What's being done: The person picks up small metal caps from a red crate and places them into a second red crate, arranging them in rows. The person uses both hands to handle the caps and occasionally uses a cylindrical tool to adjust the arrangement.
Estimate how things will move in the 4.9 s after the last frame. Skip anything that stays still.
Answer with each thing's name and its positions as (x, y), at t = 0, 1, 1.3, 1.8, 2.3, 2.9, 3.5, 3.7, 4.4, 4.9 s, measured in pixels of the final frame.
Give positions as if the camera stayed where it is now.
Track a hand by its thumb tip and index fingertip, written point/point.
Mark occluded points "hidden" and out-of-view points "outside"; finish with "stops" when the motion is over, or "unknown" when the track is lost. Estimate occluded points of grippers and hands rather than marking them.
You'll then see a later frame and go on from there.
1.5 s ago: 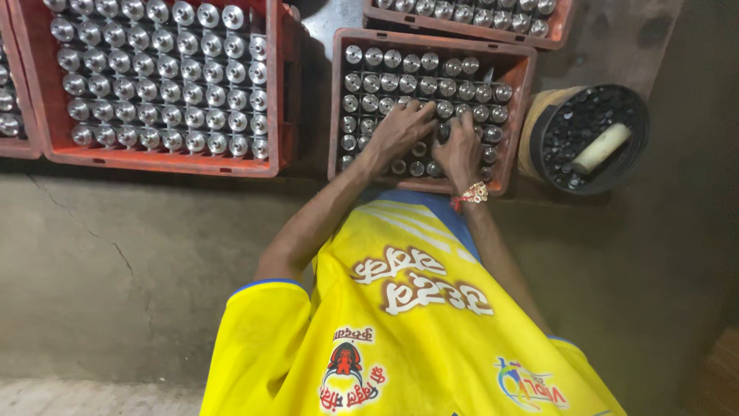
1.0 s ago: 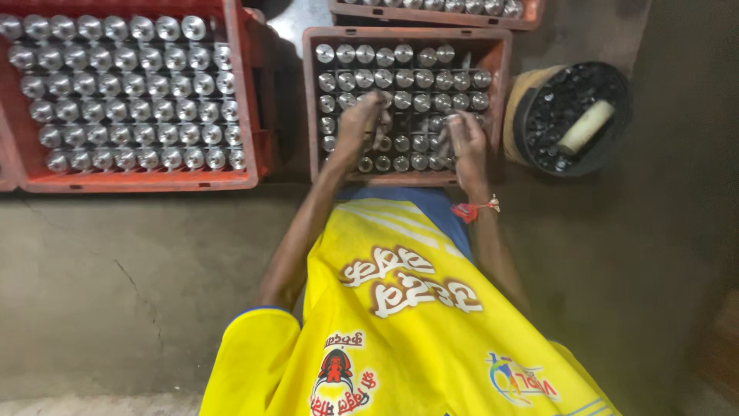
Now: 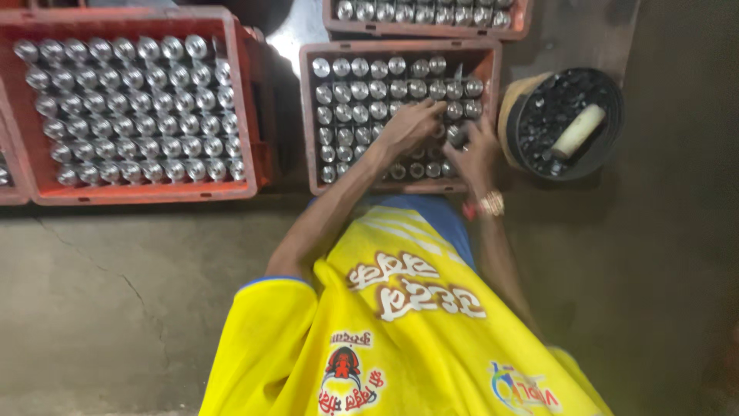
steel cylinder: hidden hidden (468, 130) (456, 163) (464, 147) (472, 129) stops
steel cylinder: (328, 154) (328, 154) (328, 154) (328, 154) (328, 154) (328, 154) (306, 158) (294, 170) (324, 144) hidden
steel cylinder: (345, 153) (345, 153) (345, 153) (345, 153) (345, 153) (346, 148) (346, 144) (367, 149) (353, 146) (344, 145)
left hand: (441, 131)/(444, 117) (447, 135)/(451, 114) (412, 135)/(411, 119) (339, 150)/(331, 132) (337, 158)/(323, 129) (336, 158)/(327, 134) (337, 152)/(314, 122) (331, 162)/(311, 144) (344, 149)/(337, 135) (331, 142)/(328, 137)
right hand: (447, 144)/(462, 128) (460, 134)/(470, 117) (465, 132)/(472, 114) (471, 152)/(462, 144) (455, 149)/(469, 126) (388, 148)/(390, 142) (349, 154)/(347, 143) (373, 157)/(369, 134) (350, 152)/(345, 131) (346, 153)/(339, 136)

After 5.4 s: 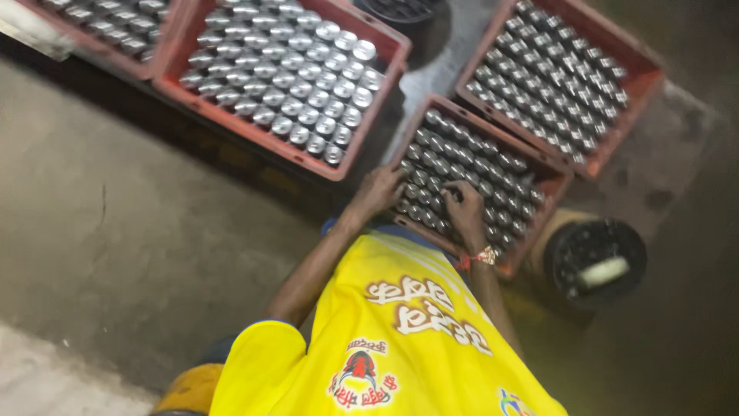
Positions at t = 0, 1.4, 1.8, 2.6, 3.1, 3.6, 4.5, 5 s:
left hand: (403, 186)/(408, 171) (424, 208)/(431, 188) (431, 220)/(443, 206) (438, 226)/(454, 217) (445, 219)/(457, 199) (462, 242)/(480, 225) (466, 240)/(480, 220) (468, 244)/(476, 233)
right hand: (444, 189)/(447, 183) (432, 220)/(445, 205) (467, 223)/(475, 223) (455, 227)/(470, 223) (450, 238)/(468, 228) (474, 243)/(492, 235) (474, 241)/(489, 234) (477, 248)/(493, 239)

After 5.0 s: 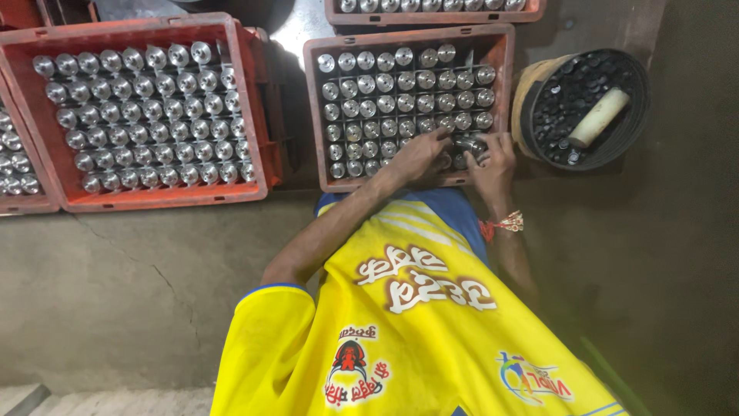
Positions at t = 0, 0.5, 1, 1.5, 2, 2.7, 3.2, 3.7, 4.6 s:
steel cylinder: (337, 170) hidden hidden hidden hidden (343, 169) (317, 202) (335, 179) hidden
left hand: (450, 160)/(452, 144) (403, 136)/(403, 130) (398, 138)/(398, 131) (397, 142)/(395, 135) (347, 176)/(343, 163) (347, 166)/(346, 169) (305, 203)/(314, 182) (349, 179)/(335, 161) (371, 183)/(369, 167)
right hand: (465, 156)/(475, 137) (481, 147)/(492, 136) (482, 148)/(491, 137) (497, 130)/(486, 116) (480, 151)/(490, 135) (374, 171)/(369, 156) (370, 177)/(365, 163) (389, 165)/(377, 144) (405, 160)/(413, 152)

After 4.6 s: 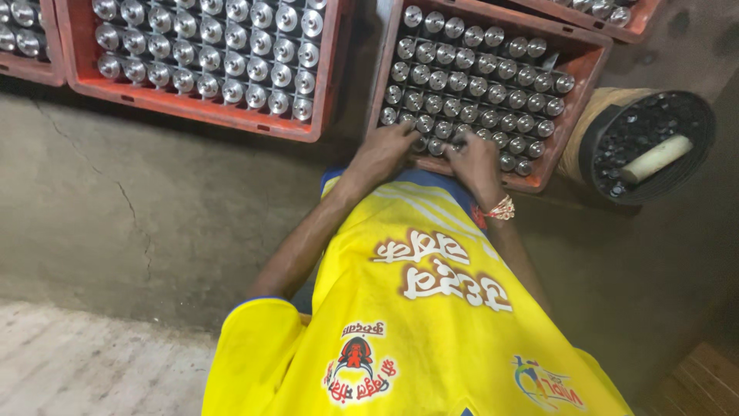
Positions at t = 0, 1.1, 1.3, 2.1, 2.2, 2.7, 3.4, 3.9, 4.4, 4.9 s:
steel cylinder: (436, 147) (452, 146) (441, 149) hidden hidden hidden hidden hidden hidden hidden
steel cylinder: hidden hidden hidden (435, 148) (439, 147) (452, 146) (448, 146) hidden hidden hidden
steel cylinder: hidden hidden hidden (468, 153) (472, 144) (517, 169) (476, 157) hidden hidden hidden
steel cylinder: (490, 158) (490, 158) (490, 158) (490, 158) (490, 158) (490, 158) (490, 157) (490, 156) (493, 153) (484, 138)
steel cylinder: (507, 163) (507, 163) (507, 163) hidden hidden hidden hidden (502, 160) (501, 160) (517, 181)
left hand: (407, 160)/(410, 143) (424, 143)/(416, 125) (422, 153)/(420, 138) (438, 143)/(441, 135) (452, 158)/(465, 140) (452, 149)/(455, 144) (445, 156)/(459, 130) (480, 173)/(487, 149) (493, 176)/(484, 158) (480, 153)/(485, 129)
right hand: (444, 147)/(454, 141) (441, 155)/(451, 138) (436, 159)/(441, 138) (456, 160)/(475, 147) (453, 155)/(476, 149) (532, 172)/(532, 158) (465, 163)/(470, 152) (490, 164)/(508, 155) (491, 161)/(500, 151) (522, 163)/(522, 157)

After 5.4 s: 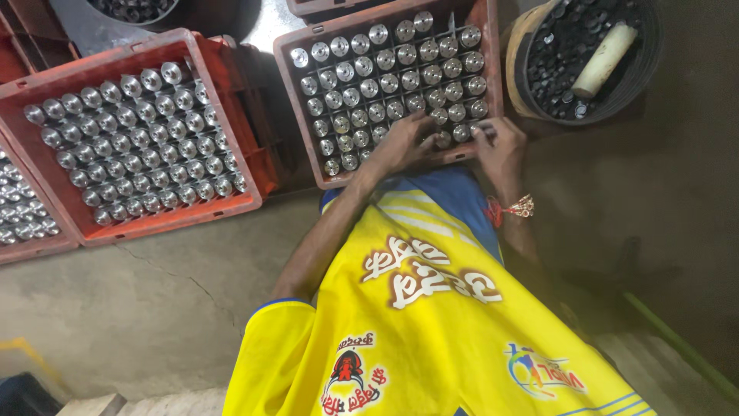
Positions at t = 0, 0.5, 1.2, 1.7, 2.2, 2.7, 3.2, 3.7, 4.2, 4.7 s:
steel cylinder: hidden (479, 129) (489, 127) (515, 118) (489, 128) (490, 122) hidden hidden hidden hidden
left hand: (435, 141)/(437, 124) (421, 137)/(422, 126) (415, 125)/(413, 114) (416, 124)/(415, 114) outside/(428, 400) (400, 358)/(411, 351) (287, 136)/(278, 130) (145, 42)/(135, 30) (175, 49)/(161, 36) (178, 52)/(167, 46)
right hand: (474, 131)/(477, 122) (474, 137)/(484, 122) (493, 137)/(496, 120) (515, 101)/(507, 100) (486, 132)/(490, 122) (477, 91)/(481, 92) (452, 112)/(451, 110) (319, 60)/(320, 57) outside outside

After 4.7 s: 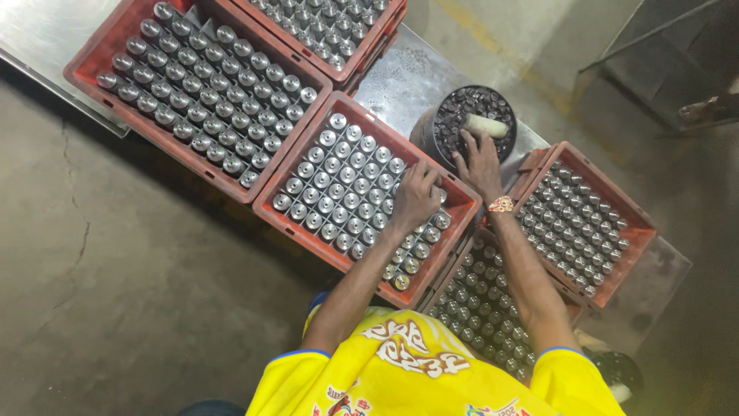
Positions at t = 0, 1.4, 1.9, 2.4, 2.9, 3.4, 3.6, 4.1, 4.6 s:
handful of small black caps: hidden (467, 140) (500, 130) (491, 238) (497, 287) (476, 281) (468, 279) (449, 273) (440, 265)
left hand: (433, 186)/(435, 180) (431, 182)/(432, 178) (430, 181)/(433, 176) (480, 210)/(502, 213) (498, 260)/(522, 268) (482, 280)/(511, 285) (462, 284)/(487, 286) (446, 249)/(466, 254) (437, 240)/(458, 245)
right hand: (449, 150)/(459, 122) (445, 135)/(457, 135) (531, 90)/(511, 107) (524, 225)/(505, 227) (512, 280)/(504, 281) (483, 321)/(486, 315) (478, 325)/(481, 319) (494, 270)/(504, 269) (481, 242)/(489, 238)

